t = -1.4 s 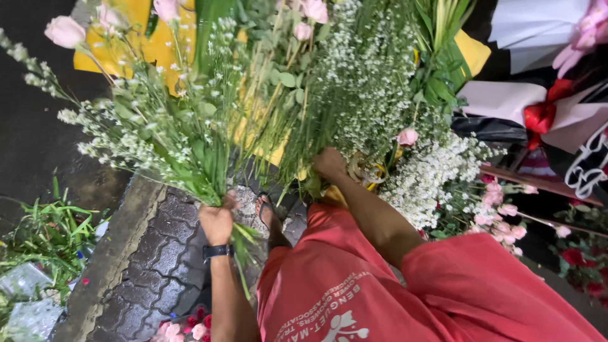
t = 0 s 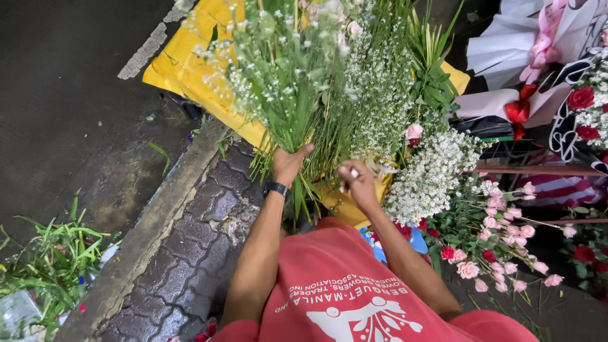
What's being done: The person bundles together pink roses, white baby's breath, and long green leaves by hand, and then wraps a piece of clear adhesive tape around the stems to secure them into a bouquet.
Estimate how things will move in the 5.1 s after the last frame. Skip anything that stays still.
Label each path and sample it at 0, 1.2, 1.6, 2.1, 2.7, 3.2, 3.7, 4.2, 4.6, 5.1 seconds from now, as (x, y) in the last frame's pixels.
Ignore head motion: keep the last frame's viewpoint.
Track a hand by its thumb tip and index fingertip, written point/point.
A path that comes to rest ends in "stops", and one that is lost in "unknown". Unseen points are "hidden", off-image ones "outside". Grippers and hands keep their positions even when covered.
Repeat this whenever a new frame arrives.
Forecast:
bouquet of pink roses, baby's breath and leaves: (283, 81) (275, 90) (276, 88) (274, 86) (234, 102) (226, 100) (238, 94) (238, 119) (231, 111) (168, 127)
small knife: (354, 173) (331, 161) hidden hidden hidden hidden (304, 130) (279, 163) hidden hidden
left hand: (310, 149)/(303, 154) (283, 140)/(298, 153) (288, 143)/(293, 156) (315, 151)/(297, 152) (286, 161)/(279, 162) (285, 148)/(288, 165) (285, 145)/(287, 157) (280, 163)/(275, 164) (268, 167)/(261, 167) (241, 184)/(231, 182)
right hand: (342, 168)/(340, 165) (315, 165)/(312, 156) (306, 188)/(302, 181) (301, 191)/(300, 188) (340, 85)/(338, 84) (338, 51)/(337, 50) (289, 135)/(288, 127) (268, 162)/(266, 157) (275, 159)/(271, 149) (336, 135)/(343, 136)

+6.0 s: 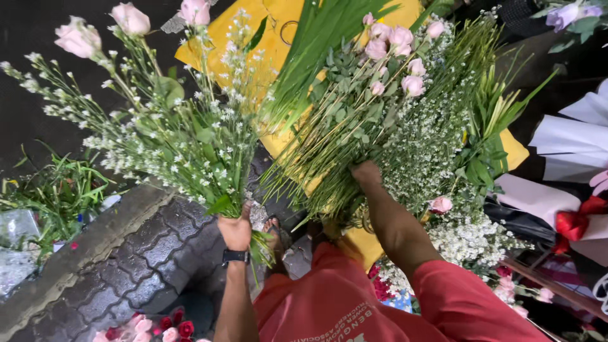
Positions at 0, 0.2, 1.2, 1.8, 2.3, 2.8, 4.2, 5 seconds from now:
bouquet of pink roses, baby's breath and leaves: (176, 138) (180, 136) (219, 121) (176, 123) (182, 133) (177, 128) (251, 89) (234, 105)
long-stemmed pink rose: (391, 128) (400, 125) (240, 102) (377, 109) (400, 120) stops
long-stemmed pink rose: hidden hidden hidden hidden hidden (404, 86) (264, 92) (231, 97)
small knife: hidden hidden hidden (378, 216) hidden hidden (314, 220) (294, 237)
left hand: (251, 199)/(239, 194) (252, 203)/(252, 216) (260, 191)/(271, 208) (261, 199)/(247, 195) (254, 203)/(252, 207) (257, 195)/(260, 207) (287, 176)/(283, 183) (263, 178)/(264, 184)
right hand: (350, 165)/(358, 176) (370, 167)/(372, 176) (288, 229)/(279, 236) (372, 207)/(368, 205) (355, 159)/(346, 158) (367, 149)/(364, 142) (304, 233)/(303, 222) (277, 242)/(277, 231)

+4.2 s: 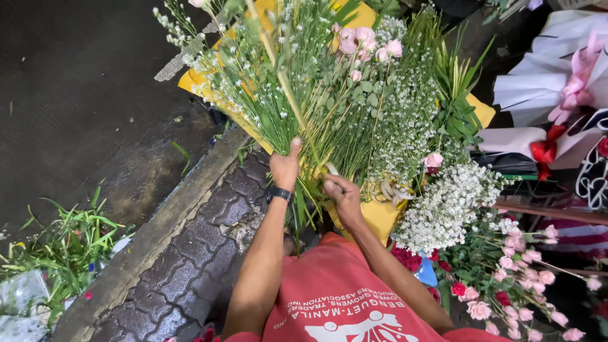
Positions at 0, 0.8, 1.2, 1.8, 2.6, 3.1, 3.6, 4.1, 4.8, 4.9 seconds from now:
bouquet of pink roses, baby's breath and leaves: (261, 76) (249, 92) (256, 79) (266, 88) (274, 93) (281, 112) (327, 158) (315, 154) (277, 119) (280, 121)
long-stemmed pink rose: (275, 66) (247, 82) (253, 79) (265, 88) (272, 89) (274, 117) (321, 191) (307, 182) (273, 133) (276, 135)
small knife: (332, 169) (316, 192) (304, 186) hidden hidden hidden hidden hidden hidden hidden
left hand: (300, 144)/(297, 155) (281, 147)/(280, 160) (295, 152)/(288, 151) (293, 157)/(287, 156) (284, 167)/(289, 166) (279, 191)/(273, 196) (281, 230)/(283, 232) (288, 227)/(286, 228) (287, 198)/(270, 214) (286, 198)/(277, 211)
right hand: (325, 182)/(323, 174) (302, 201)/(301, 190) (291, 196)/(292, 187) (286, 197)/(288, 200) (272, 169)/(288, 159) (360, 121)/(358, 125) (321, 77)/(307, 66) (314, 64)/(298, 56) (351, 52)/(348, 40) (356, 57)/(350, 46)

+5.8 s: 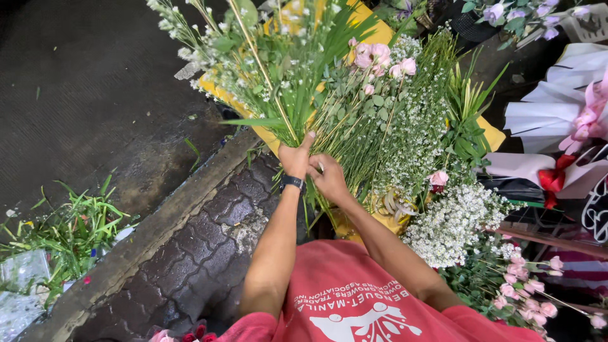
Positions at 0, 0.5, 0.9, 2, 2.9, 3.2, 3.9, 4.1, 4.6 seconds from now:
bouquet of pink roses, baby's breath and leaves: (271, 71) (270, 79) (277, 70) (263, 78) (269, 72) (274, 66) (289, 81) (294, 75) (277, 45)
long-stemmed pink rose: (261, 66) (266, 74) (272, 65) (253, 74) (279, 63) (282, 71) (285, 71) (291, 70) (260, 13)
small knife: (321, 167) (318, 175) (321, 173) hidden (326, 170) (328, 164) (338, 181) (334, 178) hidden
left hand: (313, 135)/(299, 134) (316, 149)/(303, 145) (317, 142)/(300, 143) (306, 141)/(295, 144) (294, 134)/(298, 154) (296, 131)/(300, 148) (328, 151)/(315, 148) (327, 150)/(319, 151) (317, 127)/(318, 132)
right hand: (305, 168)/(309, 163) (311, 170)/(313, 170) (309, 170)/(307, 170) (302, 171)/(305, 167) (310, 161)/(313, 156) (314, 165)/(314, 151) (322, 184)/(324, 175) (320, 180)/(322, 174) (363, 119)/(360, 108)

